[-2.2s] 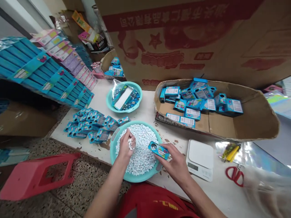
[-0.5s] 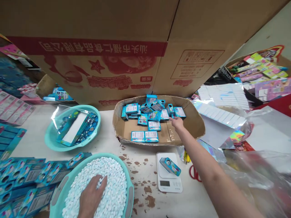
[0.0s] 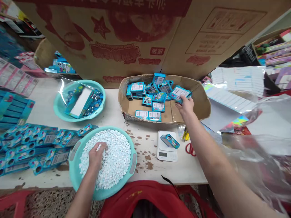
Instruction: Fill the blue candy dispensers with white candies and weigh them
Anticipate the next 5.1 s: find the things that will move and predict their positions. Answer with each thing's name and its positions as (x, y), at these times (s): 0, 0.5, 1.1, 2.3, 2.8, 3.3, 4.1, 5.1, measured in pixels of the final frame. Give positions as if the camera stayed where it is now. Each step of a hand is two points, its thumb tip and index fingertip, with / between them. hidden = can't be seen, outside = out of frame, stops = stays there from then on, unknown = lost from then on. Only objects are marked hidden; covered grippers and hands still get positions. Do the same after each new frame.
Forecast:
blue candy dispenser: (157, 114) (123, 152) (111, 155) (111, 156) (132, 150) (120, 154) (111, 155) (110, 155)
left hand: (106, 144)/(105, 145) (83, 147)/(87, 151) (81, 147)/(86, 153) (66, 152)/(77, 151) (117, 148)/(117, 144) (94, 149)/(95, 153) (81, 146)/(84, 151) (83, 143)/(85, 148)

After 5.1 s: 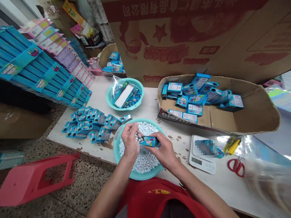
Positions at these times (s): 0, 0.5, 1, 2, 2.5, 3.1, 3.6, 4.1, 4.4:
blue candy dispenser: (209, 148) (209, 148) (209, 148) (209, 148) (209, 148) (209, 148) (209, 148) (208, 141) (188, 141)
blue candy dispenser: (148, 142) (148, 142) (151, 142) (258, 189) (275, 194) (260, 192) (257, 191) (251, 164) (234, 146)
left hand: (138, 123)/(138, 128) (139, 122)/(139, 127) (140, 121)/(139, 127) (210, 141)/(214, 144) (215, 140)/(219, 142) (169, 135)/(165, 133) (158, 137)/(156, 138) (208, 143)/(210, 138) (192, 145)/(191, 138)
right hand: (147, 144)/(148, 138) (146, 144)/(148, 139) (147, 145)/(150, 138) (243, 188)/(245, 185) (259, 192)/(260, 190) (247, 190)/(250, 188) (245, 189)/(247, 188) (239, 162)/(245, 163) (224, 148)/(233, 145)

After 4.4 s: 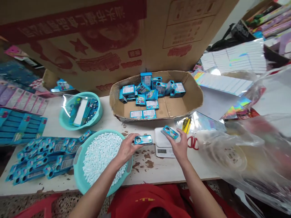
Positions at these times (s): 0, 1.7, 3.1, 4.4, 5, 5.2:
blue candy dispenser: (143, 140) hidden (68, 168) stops
blue candy dispenser: (170, 133) (154, 139) (107, 165) (168, 139) stops
blue candy dispenser: hidden (169, 88) (169, 88) (169, 88) (162, 103) (135, 139)
right hand: (167, 136)/(176, 130) (125, 171)/(128, 166) (103, 170)/(105, 163) (163, 99)/(171, 90) (154, 106)/(162, 98) (130, 142)/(134, 133)

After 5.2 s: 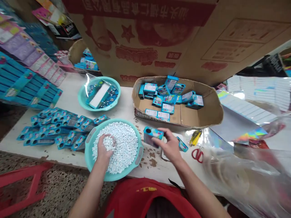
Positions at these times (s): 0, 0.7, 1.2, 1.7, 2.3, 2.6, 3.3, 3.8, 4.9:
blue candy dispenser: (153, 136) (122, 148) (121, 146) (121, 148) (126, 144) (143, 146) (125, 149) (118, 150) (120, 145)
left hand: (107, 134)/(109, 135) (102, 133)/(104, 138) (103, 131)/(107, 136) (102, 133)/(108, 139) (100, 130)/(109, 131) (132, 138)/(134, 135) (101, 133)/(105, 138) (97, 131)/(99, 136) (110, 129)/(110, 132)
right hand: (155, 138)/(159, 130) (116, 153)/(117, 145) (115, 152)/(117, 144) (115, 152)/(117, 144) (124, 151)/(128, 142) (141, 152)/(145, 144) (120, 154)/(124, 146) (111, 153)/(114, 145) (116, 150)/(117, 143)

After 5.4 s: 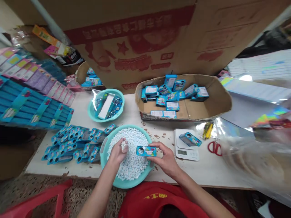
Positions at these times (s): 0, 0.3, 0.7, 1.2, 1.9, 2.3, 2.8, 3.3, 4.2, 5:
blue candy dispenser: (190, 139) (190, 139) (190, 139) (190, 139) (190, 139) (184, 135) (124, 117) stops
blue candy dispenser: (146, 151) (180, 153) (209, 162) (214, 162) (211, 165) (206, 155) (192, 140) stops
left hand: (128, 136)/(127, 138) (166, 133)/(162, 135) (194, 136)/(189, 131) (177, 122)/(172, 128) (185, 134)/(182, 138) (180, 135)/(181, 136) (122, 119)/(120, 119) (133, 119)/(131, 123) (189, 132)/(193, 134) (183, 126)/(184, 128)
right hand: (148, 155)/(150, 146) (183, 157)/(185, 150) (215, 166)/(216, 160) (219, 166)/(220, 161) (217, 170)/(219, 165) (212, 159)/(214, 154) (193, 143)/(197, 137) (210, 152)/(209, 151) (193, 140)/(195, 132) (214, 147)/(212, 142)

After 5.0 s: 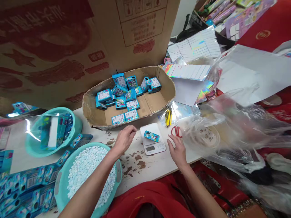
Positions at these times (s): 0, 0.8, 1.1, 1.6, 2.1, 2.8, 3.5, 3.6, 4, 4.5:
blue candy dispenser: (151, 136) (151, 136) (150, 136) (152, 136) (152, 136) (152, 136) (153, 137) (153, 136) (111, 157) (98, 167)
left hand: (134, 132)/(136, 133) (121, 146)/(122, 149) (118, 146)/(120, 146) (95, 172)/(96, 174) (112, 153)/(113, 156) (140, 132)/(143, 132) (96, 166)/(99, 164) (97, 165)/(101, 164) (83, 159)/(97, 151) (78, 177)/(80, 171)
right hand: (169, 139)/(168, 134) (165, 127)/(166, 127) (149, 135)/(149, 135) (161, 139)/(161, 137) (162, 141)/(163, 139) (169, 142)/(169, 140) (152, 143)/(158, 133) (149, 141)/(155, 133) (102, 168)/(104, 158) (83, 184)/(88, 170)

